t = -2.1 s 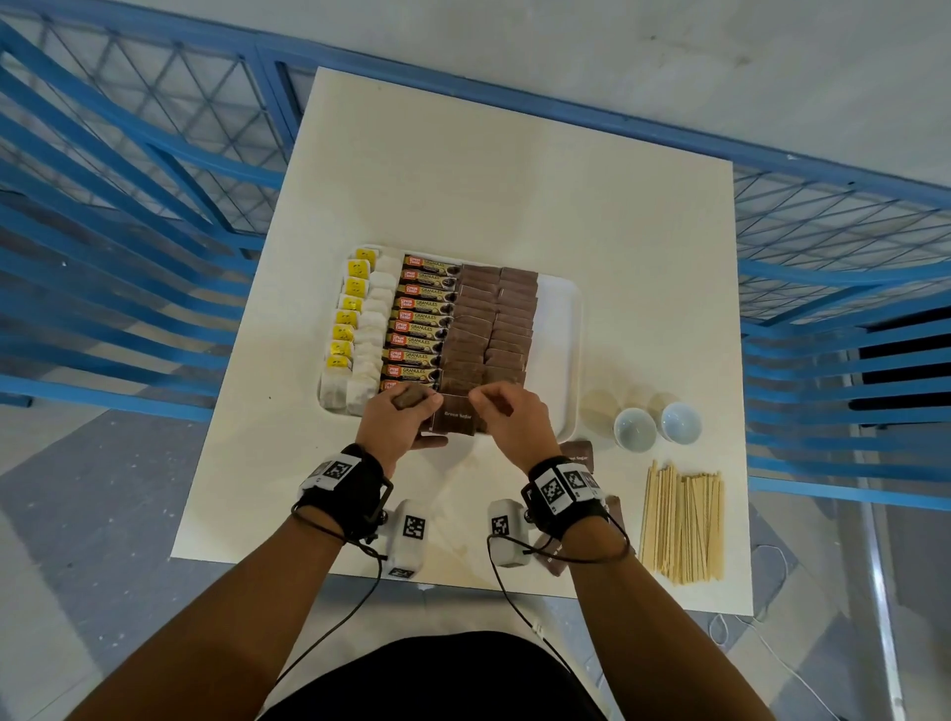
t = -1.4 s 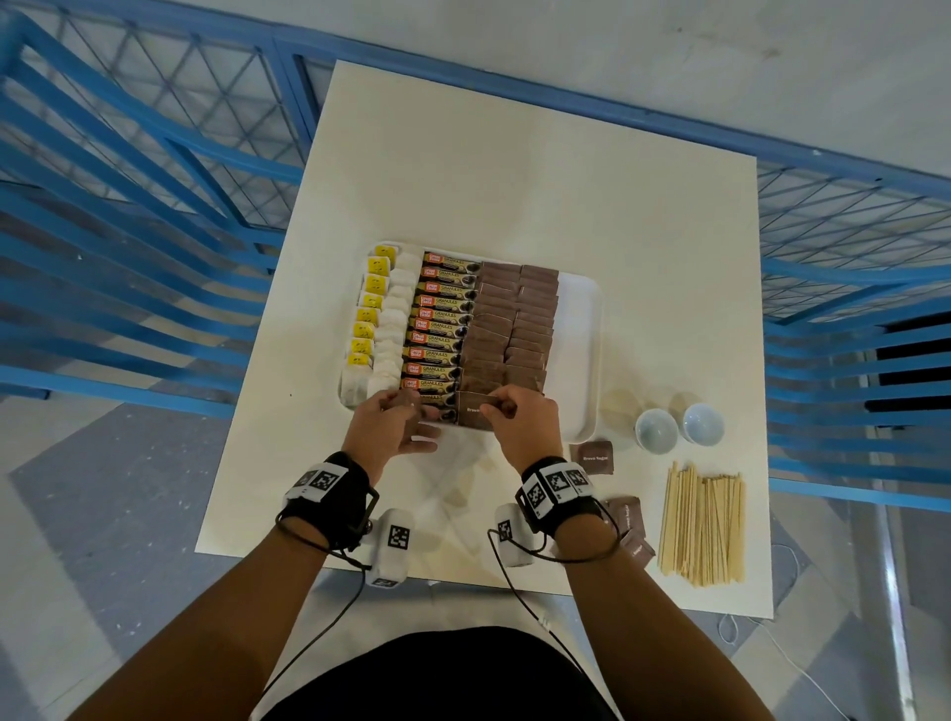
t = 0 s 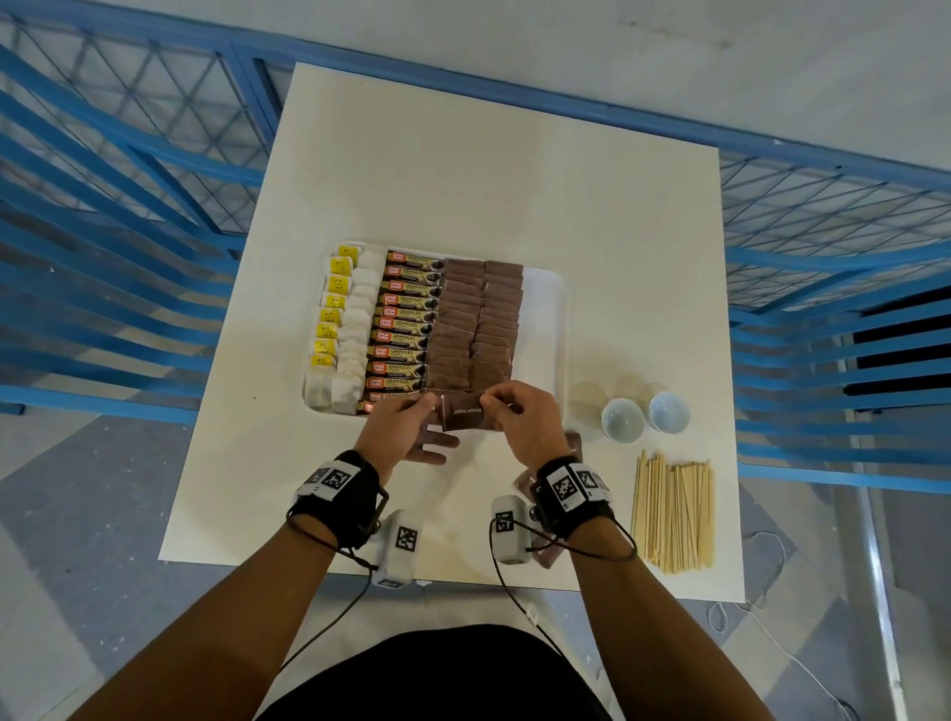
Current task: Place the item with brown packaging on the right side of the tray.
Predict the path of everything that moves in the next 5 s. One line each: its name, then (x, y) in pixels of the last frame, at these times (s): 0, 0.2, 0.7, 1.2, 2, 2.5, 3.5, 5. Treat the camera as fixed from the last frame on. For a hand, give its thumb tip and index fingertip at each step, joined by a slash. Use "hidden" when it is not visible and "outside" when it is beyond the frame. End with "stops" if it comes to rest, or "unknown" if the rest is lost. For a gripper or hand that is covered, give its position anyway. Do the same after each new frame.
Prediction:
brown sugar packet: (465, 410) (473, 418) (478, 413) (475, 418) (485, 412) stops
brown sugar packet: hidden hidden hidden hidden (415, 407) (419, 404) (450, 406) (449, 374)
left hand: (436, 395)/(452, 401) (455, 413)/(456, 409) (466, 411)/(463, 405) (461, 405)/(456, 412) (428, 420)/(427, 409) (431, 418)/(436, 409) (434, 399)/(435, 403) (471, 439)/(473, 439)
right hand: (485, 399)/(482, 398) (495, 402)/(491, 404) (482, 406)/(476, 391) (476, 423)/(479, 410) (492, 412)/(502, 403) (495, 401)/(511, 387) (464, 395)/(466, 391) (518, 420)/(513, 416)

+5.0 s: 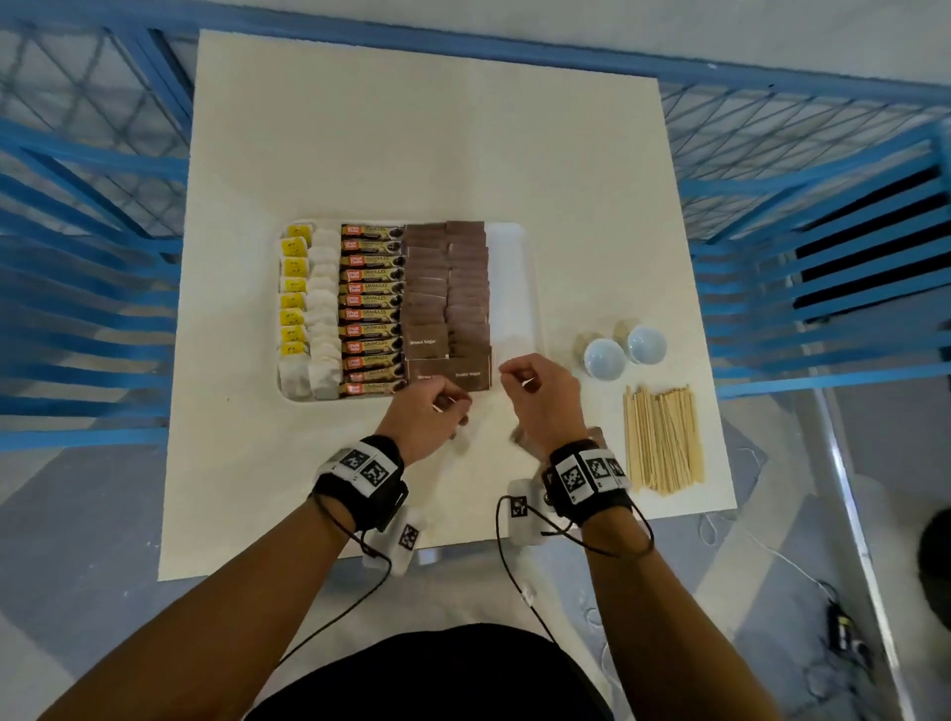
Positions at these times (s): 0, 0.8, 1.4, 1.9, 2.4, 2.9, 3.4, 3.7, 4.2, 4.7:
brown sugar packet: hidden hidden hidden hidden (430, 330) (454, 323) (467, 336) (467, 337) hidden hidden
brown sugar packet: hidden hidden hidden hidden hidden hidden hidden hidden (401, 329) (434, 331)
left hand: (462, 400)/(464, 401) (565, 484)/(556, 451) (560, 455)/(556, 441) (471, 374)/(476, 360) (425, 350)/(419, 333) (429, 334)/(425, 328) (395, 339)/(392, 332) (401, 337)/(399, 331) (416, 339)/(407, 328) (410, 334)/(404, 327)
right hand: (506, 374)/(500, 371) (594, 473)/(585, 436) (583, 447)/(581, 429) (504, 363)/(509, 354) (445, 334)/(450, 337) (467, 325)/(469, 319) (476, 330)/(478, 325) (475, 328)/(479, 319) (453, 306)/(457, 300) (436, 308)/(447, 309)

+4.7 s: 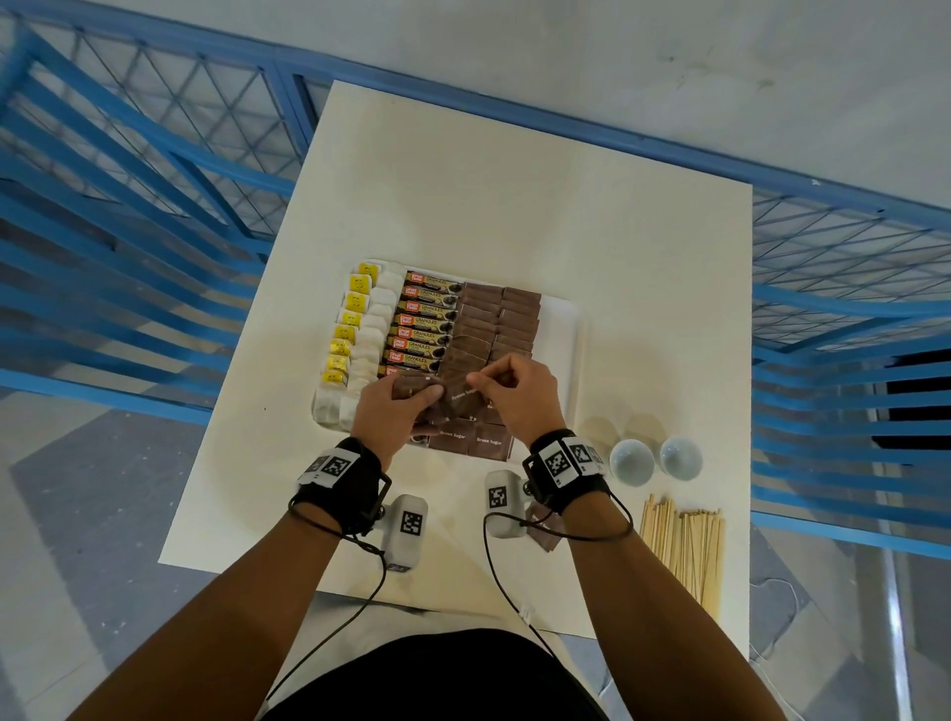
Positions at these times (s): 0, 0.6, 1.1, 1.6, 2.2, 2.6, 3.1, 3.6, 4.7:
brown sugar packet: (464, 395) (466, 362) (460, 366) hidden hidden hidden hidden hidden hidden
brown sugar packet: hidden hidden hidden (416, 377) (457, 374) (465, 360) (471, 373) (480, 365) hidden
left hand: (440, 394)/(436, 385) (406, 378)/(413, 376) (404, 380)/(411, 376) (429, 395)/(428, 380) (439, 382)/(434, 374) (458, 388)/(452, 380) (458, 371)/(456, 365) (450, 366)/(454, 365) (440, 362)/(440, 361)
right hand: (471, 375)/(481, 378) (482, 355)/(485, 355) (472, 361)/(481, 356) (441, 361)/(444, 357) (470, 365)/(471, 362) (462, 367)/(471, 367) (484, 363)/(481, 360) (501, 366)/(498, 367) (503, 357)/(506, 355)

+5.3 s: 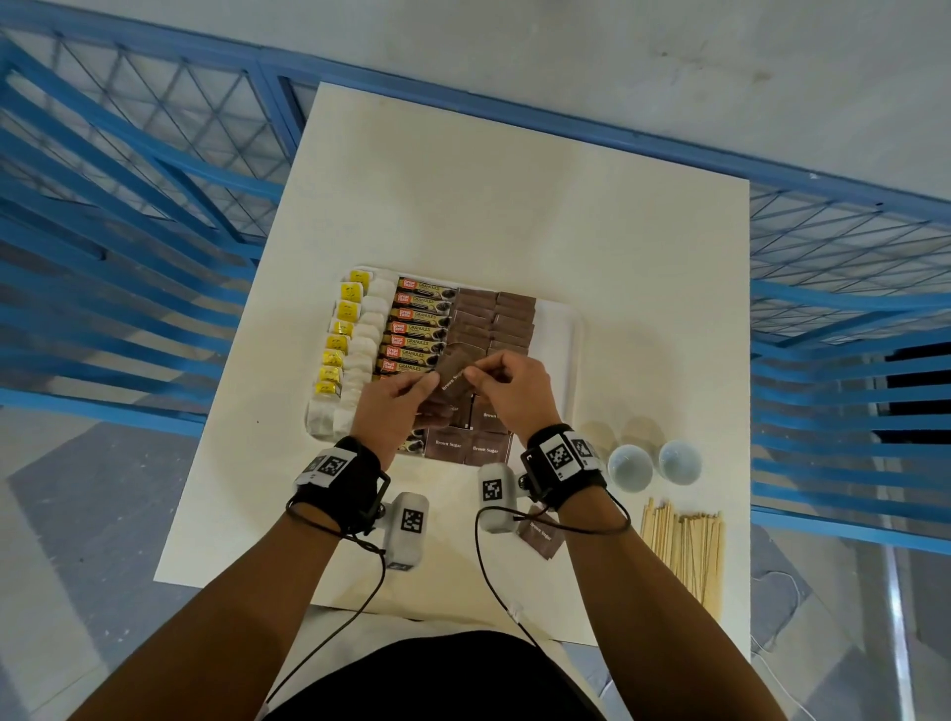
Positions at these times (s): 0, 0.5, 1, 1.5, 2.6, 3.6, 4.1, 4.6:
brown sugar packet: (455, 376) (453, 377) (468, 342) stops
brown sugar packet: hidden hidden hidden hidden (566, 493) (566, 506) (559, 476) (508, 408)
brown sugar packet: (541, 535) (541, 535) (541, 535) (541, 535) (541, 535) (527, 525) (520, 505) (467, 396)
left hand: (433, 380)/(445, 383) (449, 398)/(445, 393) (419, 368)/(424, 369) (409, 378)/(421, 375) (541, 525)/(543, 511) (522, 544)/(521, 503) (514, 525)/(510, 511) (485, 401)/(488, 395)
right hand: (467, 370)/(471, 370) (468, 374)/(474, 374) (479, 346)/(485, 344) (471, 338)/(478, 348) (582, 491)/(574, 483) (568, 511)/(571, 503) (568, 479)/(568, 469) (511, 413)/(521, 405)

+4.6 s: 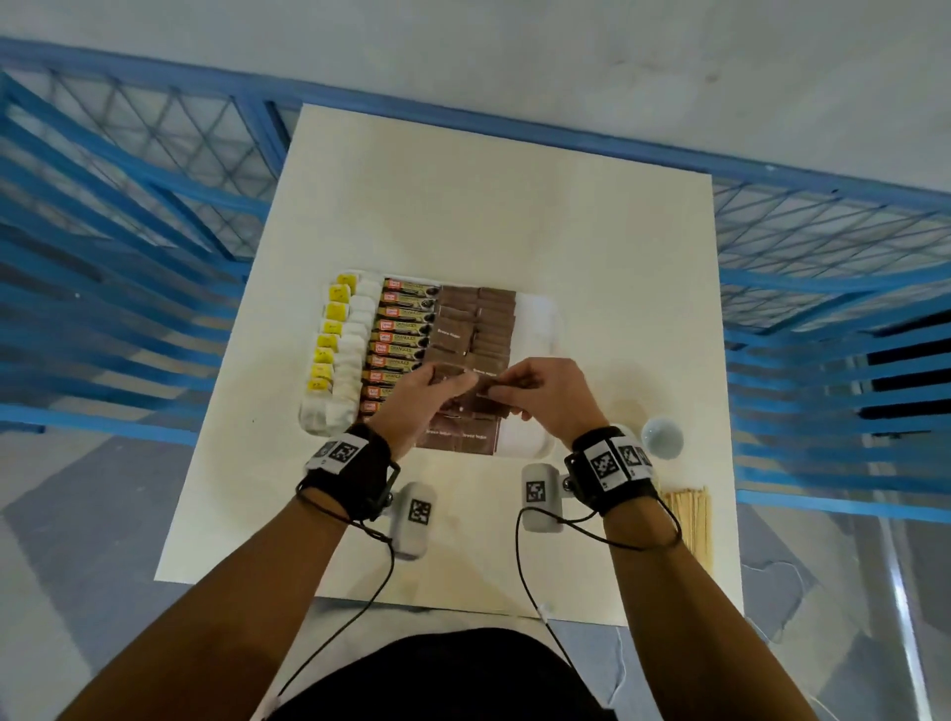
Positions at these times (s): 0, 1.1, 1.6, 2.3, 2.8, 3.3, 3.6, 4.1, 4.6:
brown sugar packet: (492, 389) (490, 338) (490, 344) hidden hidden hidden hidden hidden (491, 343)
brown sugar packet: (453, 384) (425, 359) (414, 364) (408, 363) (404, 361) (436, 360) (442, 356) (459, 340) (495, 315)
left hand: (469, 383)/(473, 378) (440, 350)/(440, 358) (427, 356)/(427, 364) (423, 357)/(425, 365) (416, 365)/(417, 358) (429, 349)/(438, 353) (421, 339)/(440, 352) (434, 373)/(436, 357) (422, 369)/(431, 364)
right hand: (495, 393)/(504, 386) (498, 336)/(500, 341) (498, 339)/(507, 339) (450, 338)/(463, 318) (454, 334)/(464, 312) (445, 340)/(447, 339) (456, 337)/(455, 336) (472, 337)/(476, 333) (503, 311)/(508, 314)

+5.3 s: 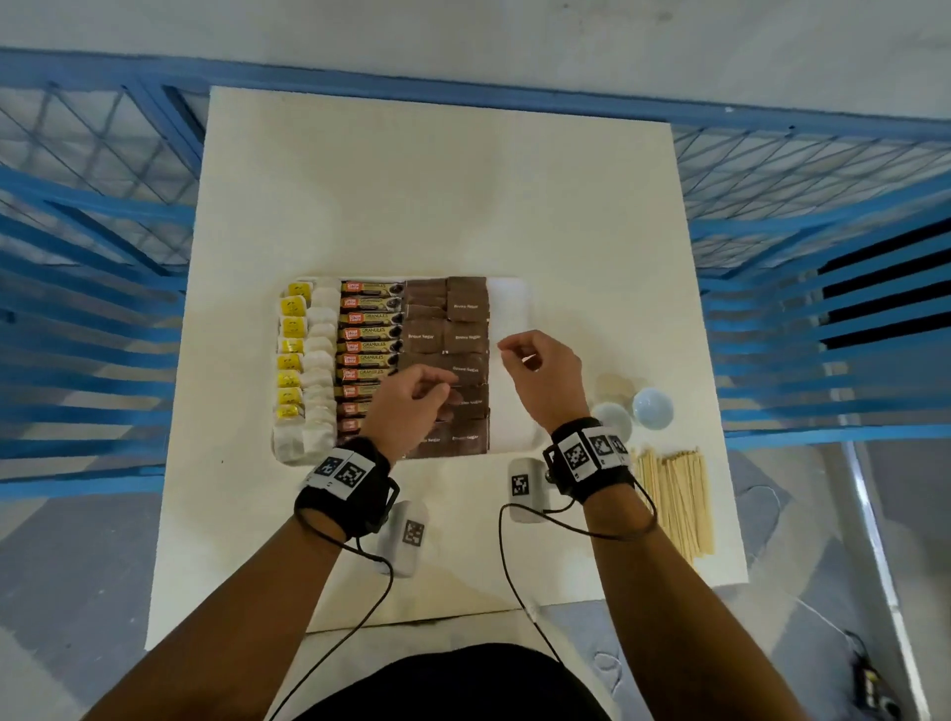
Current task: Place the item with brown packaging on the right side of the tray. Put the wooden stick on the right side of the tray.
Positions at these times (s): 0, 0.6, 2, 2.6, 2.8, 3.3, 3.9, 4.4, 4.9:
bundle of wooden sticks: (676, 502) (676, 502) (658, 483) (644, 493) (643, 493) (680, 480) (650, 489) (666, 418) (612, 392)
left hand: (440, 388)/(452, 382) (598, 505)/(608, 504) (672, 497)/(651, 502) (658, 499)/(654, 511) (660, 505)/(653, 509) (714, 455)/(687, 465) (735, 414)/(688, 440) (641, 400)/(662, 403) (639, 252)/(664, 286)
right hand: (507, 348)/(500, 346) (672, 507)/(665, 502) (659, 524)/(661, 498) (655, 509)/(657, 497) (655, 508)/(656, 496) (670, 506)/(677, 504) (612, 452)/(628, 443) (613, 378)/(622, 412) (575, 383)/(584, 427)

